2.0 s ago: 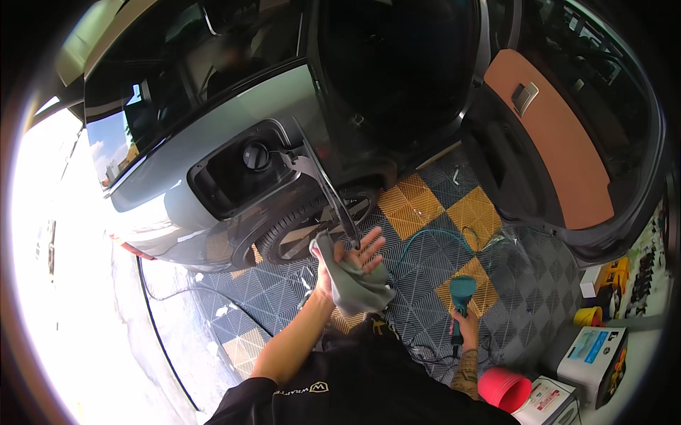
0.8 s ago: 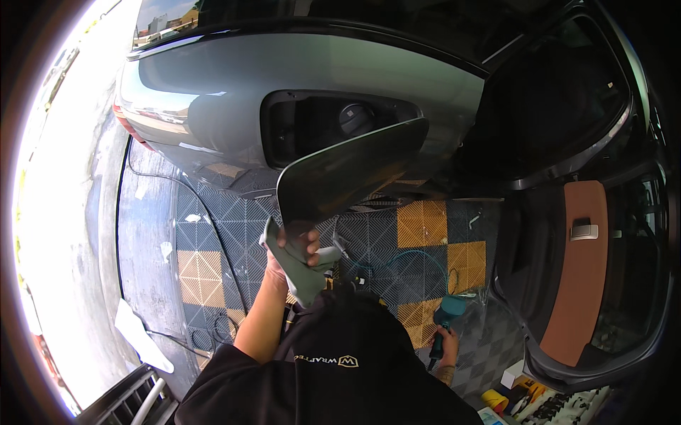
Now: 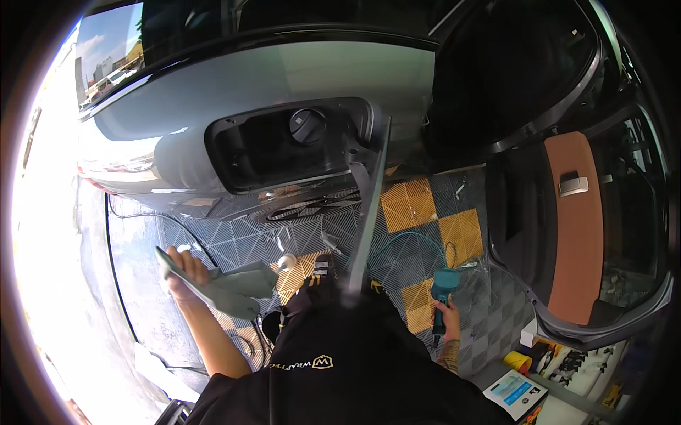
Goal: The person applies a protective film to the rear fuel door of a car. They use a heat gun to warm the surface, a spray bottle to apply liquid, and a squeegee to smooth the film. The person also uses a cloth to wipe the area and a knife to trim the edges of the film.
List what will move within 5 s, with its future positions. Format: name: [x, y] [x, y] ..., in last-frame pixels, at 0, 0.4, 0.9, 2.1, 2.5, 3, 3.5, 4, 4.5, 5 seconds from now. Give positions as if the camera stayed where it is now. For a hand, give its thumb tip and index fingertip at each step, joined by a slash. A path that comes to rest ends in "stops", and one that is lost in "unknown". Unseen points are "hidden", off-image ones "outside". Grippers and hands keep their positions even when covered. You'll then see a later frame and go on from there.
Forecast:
grey microfiber cloth: [229, 289] [239, 307] [274, 389] [239, 326] [228, 314] stops
teal corded heat gun: [444, 289] [437, 295] [424, 308] [260, 282] [232, 260] [250, 235] [272, 226] [348, 318] [388, 341] [392, 342]
left hand: [171, 272]/[188, 268] [240, 297]/[237, 283] [276, 387]/[274, 372] [247, 332]/[240, 321] [179, 227]/[178, 230] [244, 63]/[253, 53] [283, 61]/[286, 51] [319, 94]/[319, 74] [309, 90]/[304, 76] [301, 81]/[294, 62]
right hand: [438, 301]/[439, 303] [430, 306]/[430, 307] [420, 323]/[422, 324] [285, 337]/[286, 281] [252, 320]/[264, 263] [256, 302]/[277, 245] [288, 286]/[294, 239] [351, 352]/[358, 325] [379, 369]/[388, 349] [385, 372]/[392, 352]

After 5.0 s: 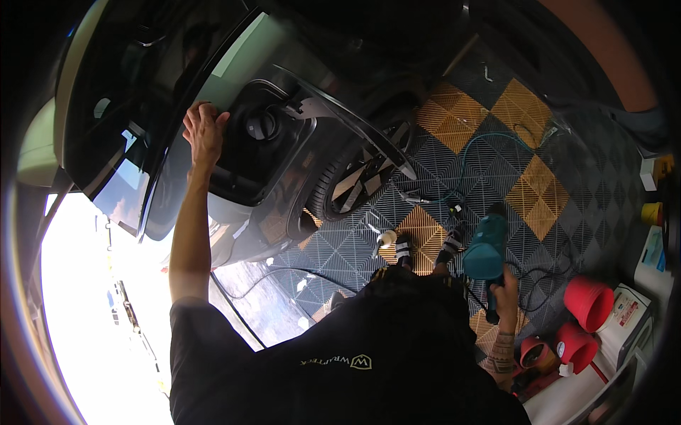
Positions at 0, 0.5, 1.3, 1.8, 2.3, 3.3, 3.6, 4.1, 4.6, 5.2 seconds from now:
teal corded heat gun: [486, 250] [491, 246] [502, 235] [546, 233] [547, 275] hidden hidden hidden hidden hidden
left hand: [221, 110]/[210, 106] [206, 125]/[196, 122] [243, 98]/[229, 87] [206, 173]/[192, 156] [177, 231]/[164, 229] [560, 281]/[553, 277] [604, 203]/[593, 212] unknown
right hand: [494, 288]/[494, 262] [495, 285]/[493, 262] [505, 275]/[504, 260] [543, 254]/[535, 253] [545, 276]/[536, 280] unknown

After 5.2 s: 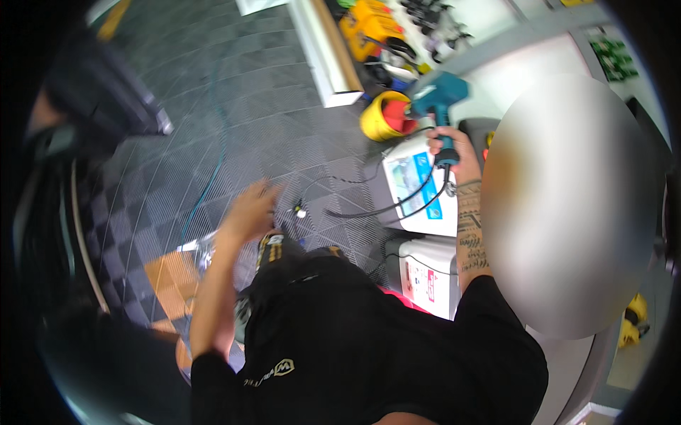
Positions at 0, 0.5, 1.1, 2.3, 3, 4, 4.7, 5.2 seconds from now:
grey microfiber cloth: outside outside outside outside [363, 339] [361, 398] outside outside
teal corded heat gun: [439, 103] [390, 119] [365, 142] hidden hidden hidden hidden hidden
left hand: [274, 215]/[283, 186] [204, 195]/[203, 186] [279, 236]/[274, 248] [392, 319]/[391, 317] [363, 337]/[364, 330] [365, 394]/[365, 394] outside outside
right hand: [441, 128]/[432, 121] [400, 140]/[401, 133] [370, 146]/[368, 145] [296, 160]/[290, 154] [190, 365]/[184, 366] [252, 352]/[253, 348] outside outside

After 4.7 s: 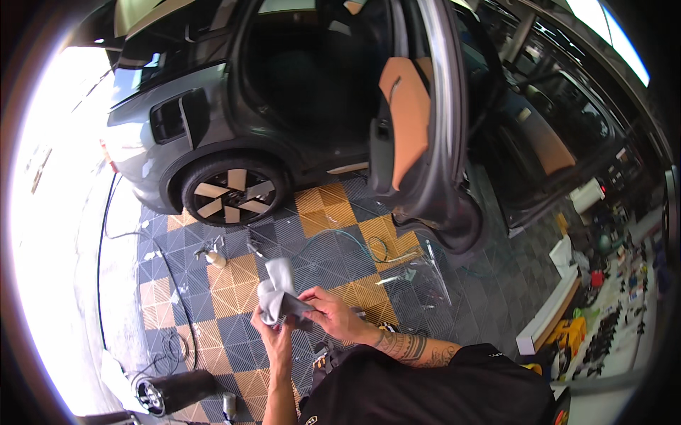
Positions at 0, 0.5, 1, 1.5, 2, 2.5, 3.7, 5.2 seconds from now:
grey microfiber cloth: [279, 294] [399, 318] [476, 280] [468, 232] [469, 234] [476, 233] [457, 252] [450, 285]
left hand: [287, 317]/[264, 306] [402, 312]/[397, 304] [460, 297]/[452, 297] [461, 262]/[455, 236] [453, 266]/[452, 239] [432, 271]/[432, 260] [447, 272]/[441, 269] [423, 294]/[422, 266]
right hand: [303, 316]/[298, 309] [408, 317]/[399, 288] [488, 273]/[480, 263] [474, 239]/[474, 232] [473, 241]/[471, 234] [465, 236]/[468, 225] [465, 254]/[462, 248] [454, 304]/[453, 298]

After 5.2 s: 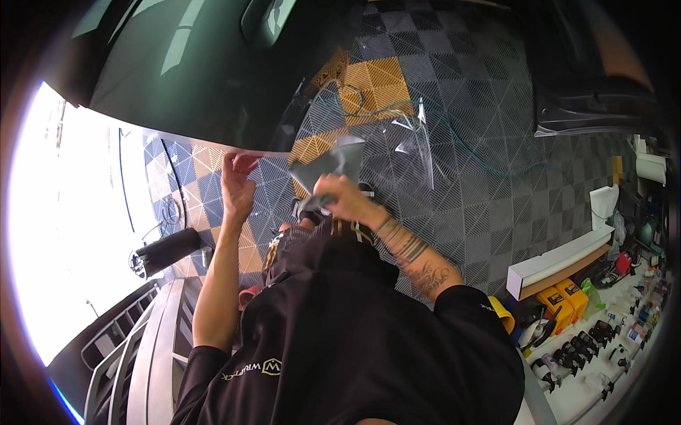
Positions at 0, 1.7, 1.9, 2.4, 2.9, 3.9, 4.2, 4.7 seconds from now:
grey microfiber cloth: [328, 173] [170, 73] [200, 39] [165, 218] [418, 146] outside outside hidden
left hand: [248, 185]/[243, 146] [260, 270]/[264, 264] [244, 262]/[248, 257] [232, 258]/[237, 253] [258, 264]/[261, 255] [255, 247]/[256, 241] [274, 246]/[278, 242] [318, 257]/[316, 251]
right hand: [316, 207]/[315, 196] [192, 205]/[181, 195] [176, 30]/[175, 14] [186, 238]/[157, 210] [438, 140]/[432, 140] outside outside unknown

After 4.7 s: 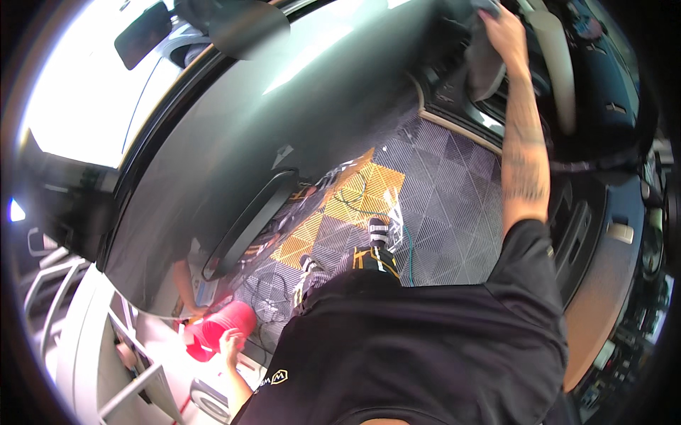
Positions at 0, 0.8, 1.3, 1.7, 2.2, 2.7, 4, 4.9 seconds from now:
grey microfiber cloth: [484, 55] [270, 379] [151, 342] [150, 311] [113, 245] [123, 177] [192, 47] [209, 48]
left hand: [235, 337]/[237, 330] [224, 331]/[229, 331] [155, 355]/[159, 334] [140, 324]/[144, 317] [102, 250]/[108, 243] [102, 170]/[106, 178] [225, 194]/[230, 193] [216, 195]/[223, 189]
right hand: [482, 11]/[485, 4] [291, 417]/[266, 399] [157, 343]/[144, 332] [128, 303]/[135, 295] [112, 233]/[121, 237] [137, 174]/[137, 165] [184, 39]/[185, 34] [198, 37]/[197, 32]

